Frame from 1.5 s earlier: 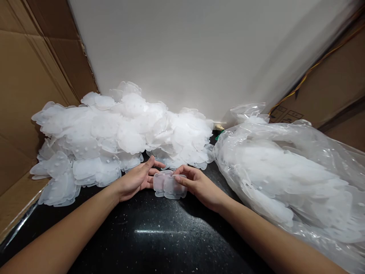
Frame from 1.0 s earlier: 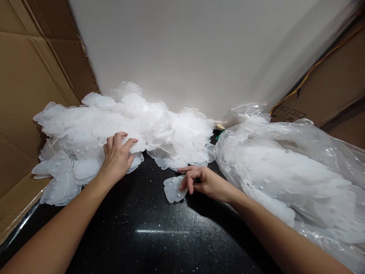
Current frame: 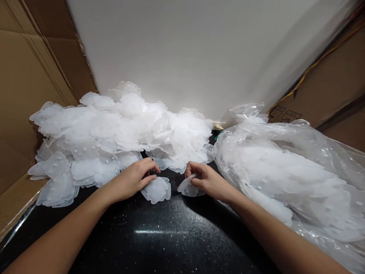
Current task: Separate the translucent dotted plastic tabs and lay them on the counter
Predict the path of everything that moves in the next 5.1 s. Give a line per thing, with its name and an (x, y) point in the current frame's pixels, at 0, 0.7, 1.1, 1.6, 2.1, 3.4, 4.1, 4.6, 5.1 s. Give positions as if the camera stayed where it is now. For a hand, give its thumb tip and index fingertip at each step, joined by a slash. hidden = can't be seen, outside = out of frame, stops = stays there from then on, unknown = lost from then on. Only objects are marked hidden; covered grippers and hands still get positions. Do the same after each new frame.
translucent dotted plastic tabs, small stack: (189, 186) (190, 198) (192, 198) (201, 187) (206, 191) (202, 209) (205, 209) (202, 210) (202, 213)
translucent dotted plastic tab: (157, 190) (163, 189) (165, 190) (170, 193) (170, 194) (168, 196) (170, 200) stops
left hand: (158, 179)/(159, 178) (163, 178)/(164, 174) (161, 163)/(164, 169) (165, 181)/(166, 174) (166, 187)/(168, 175) (172, 185)/(172, 177) (174, 182)/(172, 171) (174, 184)/(173, 174) (172, 181)/(180, 170)
right hand: (194, 185)/(190, 181) (171, 185)/(171, 184) (171, 182)/(173, 186) (182, 180)/(188, 174) (187, 179)/(183, 178) (173, 184)/(179, 191) stops

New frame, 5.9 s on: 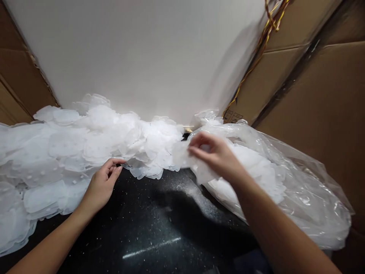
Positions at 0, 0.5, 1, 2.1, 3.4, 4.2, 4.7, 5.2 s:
translucent dotted plastic tabs, small stack: hidden hidden hidden hidden (175, 198) (160, 202) stops
left hand: (122, 167)/(125, 165) (125, 172)/(127, 173) (126, 174)/(128, 175) (124, 178)/(128, 180) (132, 200)/(142, 176) (122, 194)/(130, 202) (141, 201)/(137, 195) (141, 203)/(141, 193)
right hand: (187, 150)/(190, 150) (209, 179)/(211, 169) (224, 155)/(220, 153) unknown

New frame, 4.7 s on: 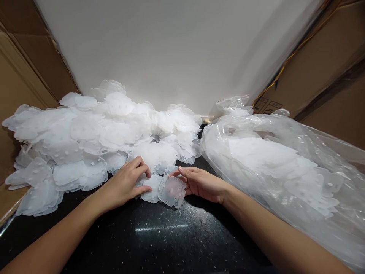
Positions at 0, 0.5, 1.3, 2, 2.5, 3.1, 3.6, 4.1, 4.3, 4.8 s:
translucent dotted plastic tabs, small stack: (172, 190) (172, 191) (185, 170) (194, 177) (199, 179) (205, 180) (206, 176) (197, 188) (194, 196) (191, 183)
translucent dotted plastic tab: (150, 188) (151, 189) (146, 182) (154, 187) (154, 187) (155, 188) (158, 203) (155, 197) (156, 197) (151, 187)
translucent dotted plastic tab: hidden hidden (174, 177) (174, 177) (175, 177) (186, 180) (188, 179) hidden hidden hidden
left hand: (151, 187)/(148, 181) (151, 189)/(151, 179) (149, 175)/(138, 178) (150, 164)/(156, 177) (147, 162)/(155, 175) (148, 162)/(156, 178) (159, 187)/(157, 195) (156, 188)/(163, 178) (156, 186)/(162, 174) (147, 186)/(149, 177)
right hand: (176, 166)/(170, 178) (175, 174)/(171, 181) (192, 168)/(196, 169) (185, 164)/(184, 163) (181, 175)/(184, 170) (193, 168)/(190, 174) (194, 164)/(190, 160) (178, 164)/(180, 175) (169, 175)/(172, 179) (182, 166)/(182, 172)

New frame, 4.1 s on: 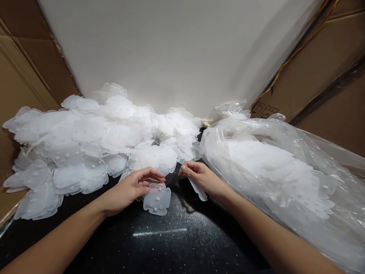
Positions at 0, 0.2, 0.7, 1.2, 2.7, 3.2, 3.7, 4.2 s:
translucent dotted plastic tabs, small stack: (198, 190) (195, 198) (192, 186) (196, 205) (205, 195) (196, 195) (196, 203) (200, 203)
translucent dotted plastic tab: (157, 199) (158, 200) (152, 189) (161, 195) (180, 192) hidden hidden hidden
translucent dotted plastic tab: hidden hidden hidden hidden (142, 174) (146, 185) (166, 191) (168, 196)
left hand: (158, 190)/(164, 181) (158, 188)/(164, 176) (149, 188)/(150, 180) (158, 193)/(161, 180) (145, 180)/(142, 166) (159, 184)/(149, 181) (157, 187)/(160, 179) (159, 185)/(162, 178)
right hand: (179, 166)/(181, 178) (170, 177)/(174, 182) (183, 168)/(183, 174) (168, 189)/(164, 184) (180, 176)/(183, 180) (180, 177)/(183, 184) (174, 182)/(168, 180) (174, 185)/(172, 189)

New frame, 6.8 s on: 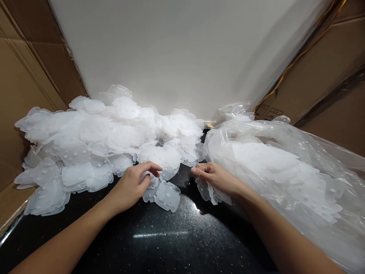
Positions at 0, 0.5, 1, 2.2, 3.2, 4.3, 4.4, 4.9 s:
translucent dotted plastic tabs, small stack: (212, 192) (208, 199) (200, 210) (206, 199) (206, 200) (207, 196) (210, 198) (215, 203)
translucent dotted plastic tab: hidden hidden (140, 181) (174, 181) (179, 187) hidden hidden hidden
translucent dotted plastic tab: hidden hidden hidden hidden (152, 181) (163, 188) (163, 188) (181, 194)
left hand: (149, 177)/(162, 174) (147, 177)/(146, 170) (136, 191)/(137, 175) (156, 170)/(157, 161) (157, 167)/(154, 170) (150, 156)/(167, 170) (150, 157)/(167, 170) (148, 170)/(144, 168)
right hand: (188, 170)/(202, 183) (181, 177)/(189, 177) (171, 194)/(173, 187) (186, 182)/(178, 184) (180, 184)/(181, 175) (190, 173)/(184, 173) (185, 174)/(181, 178) (196, 186)/(182, 187)

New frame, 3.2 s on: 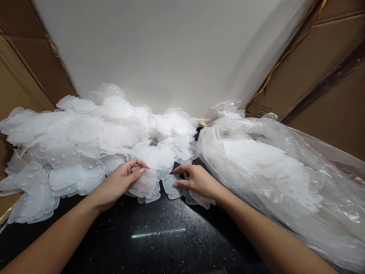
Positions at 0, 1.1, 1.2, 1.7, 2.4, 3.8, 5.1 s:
translucent dotted plastic tabs, small stack: (200, 198) (200, 194) (203, 196) (208, 201) (204, 205) hidden hidden
translucent dotted plastic tab: (145, 183) (156, 189) (156, 189) (175, 194) (174, 194) hidden hidden
translucent dotted plastic tab: hidden hidden hidden hidden (142, 180) (167, 184) (181, 188)
left hand: (149, 168)/(147, 171) (142, 157)/(160, 170) (142, 158)/(161, 170) (141, 172)/(137, 170) (146, 176)/(140, 176) (145, 168)/(147, 172) (142, 164)/(138, 150)
right hand: (174, 184)/(175, 175) (183, 172)/(178, 173) (178, 174)/(175, 177) (189, 185)/(176, 186) (178, 193)/(177, 185) (172, 181)/(168, 183) (182, 188)/(175, 174)

